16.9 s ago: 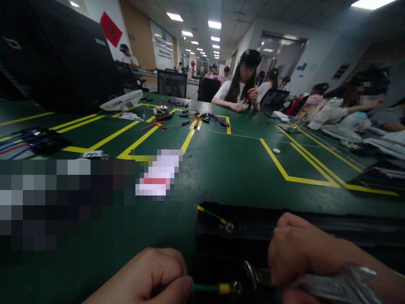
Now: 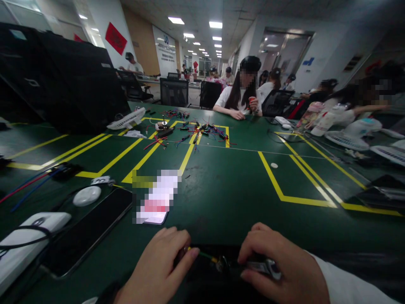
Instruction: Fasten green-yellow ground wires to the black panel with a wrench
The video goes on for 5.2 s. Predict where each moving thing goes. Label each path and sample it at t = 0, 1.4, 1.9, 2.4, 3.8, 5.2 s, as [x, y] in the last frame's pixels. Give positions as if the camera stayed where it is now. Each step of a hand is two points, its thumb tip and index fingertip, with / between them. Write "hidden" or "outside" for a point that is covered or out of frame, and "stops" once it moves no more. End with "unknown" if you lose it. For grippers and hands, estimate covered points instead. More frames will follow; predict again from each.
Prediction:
silver adjustable wrench: [259, 267] [248, 259] [233, 258] [232, 261] hidden [255, 261]
black panel: [225, 274] [218, 265] stops
green-yellow ground wire: [204, 254] [213, 280] [215, 280] [217, 280] [215, 284] [214, 286]
left hand: [198, 247]/[189, 260] [197, 254]/[188, 270] [196, 254]/[188, 271] [195, 255]/[188, 270] [194, 253]/[191, 266] [195, 248]/[191, 267]
right hand: [251, 274]/[245, 266] [238, 257]/[255, 266] [229, 252]/[247, 276] [228, 252]/[246, 277] unknown

